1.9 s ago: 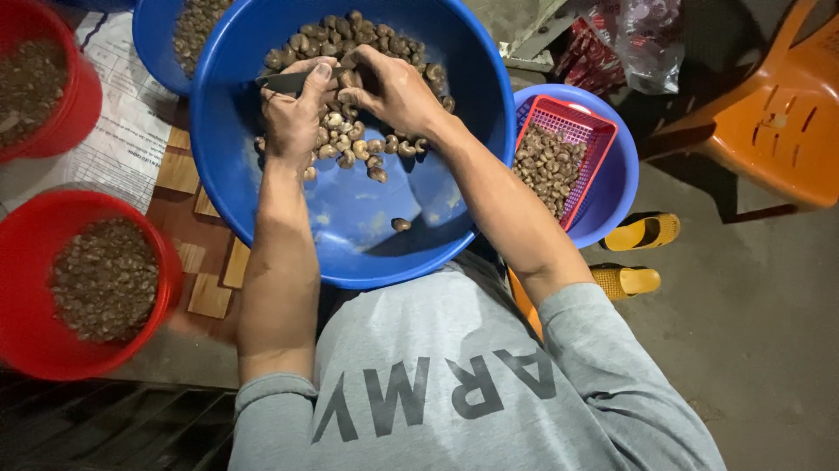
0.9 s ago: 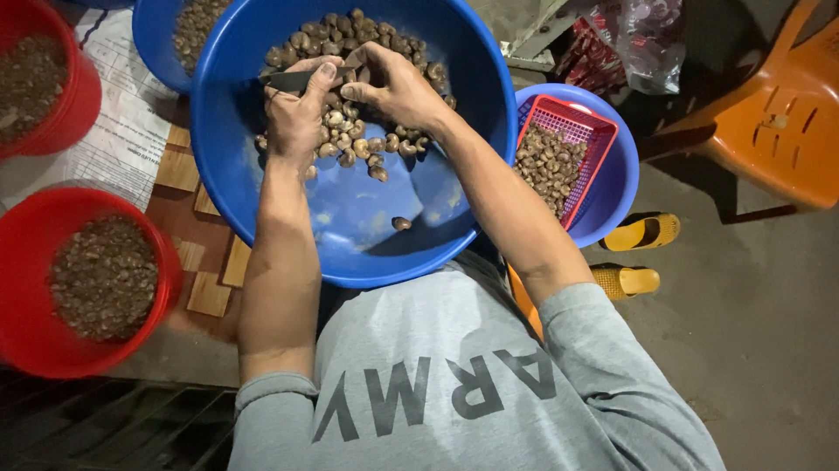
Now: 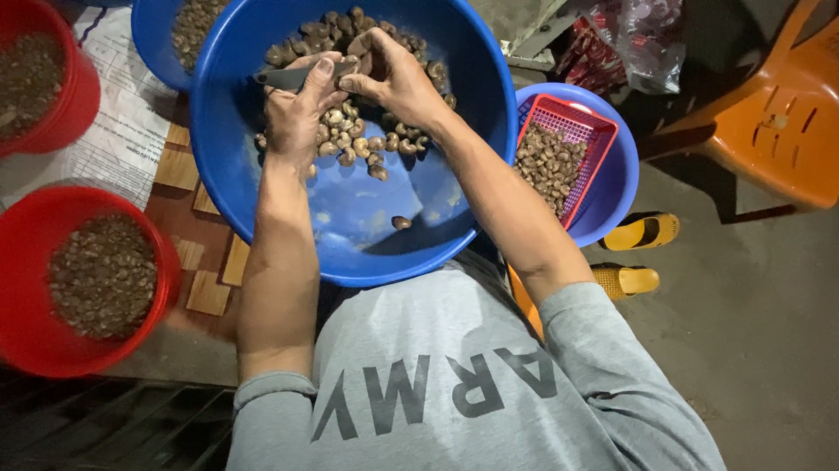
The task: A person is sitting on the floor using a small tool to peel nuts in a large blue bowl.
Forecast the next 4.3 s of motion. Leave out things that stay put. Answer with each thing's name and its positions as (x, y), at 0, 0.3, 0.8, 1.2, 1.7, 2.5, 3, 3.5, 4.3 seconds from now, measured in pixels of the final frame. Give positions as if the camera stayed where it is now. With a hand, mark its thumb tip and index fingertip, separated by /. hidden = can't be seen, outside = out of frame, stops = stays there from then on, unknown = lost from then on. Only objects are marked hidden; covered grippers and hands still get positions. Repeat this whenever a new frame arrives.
small dark peeling knife: (291, 79) (290, 79) (291, 79) (290, 78) (290, 78) (289, 79) (290, 81) (290, 82) (274, 80)
left hand: (328, 69)/(334, 59) (327, 67)/(333, 58) (326, 67)/(333, 57) (326, 68)/(333, 57) (326, 68)/(332, 56) (327, 68)/(332, 55) (331, 69)/(334, 58) (330, 69)/(333, 57) (310, 65)/(311, 55)
right hand: (342, 83)/(351, 56) (344, 87)/(351, 56) (344, 84)/(359, 54) (345, 84)/(360, 54) (343, 80)/(364, 59) (345, 82)/(356, 53) (346, 87)/(354, 58) (344, 89)/(355, 57) (518, 30)/(537, 9)

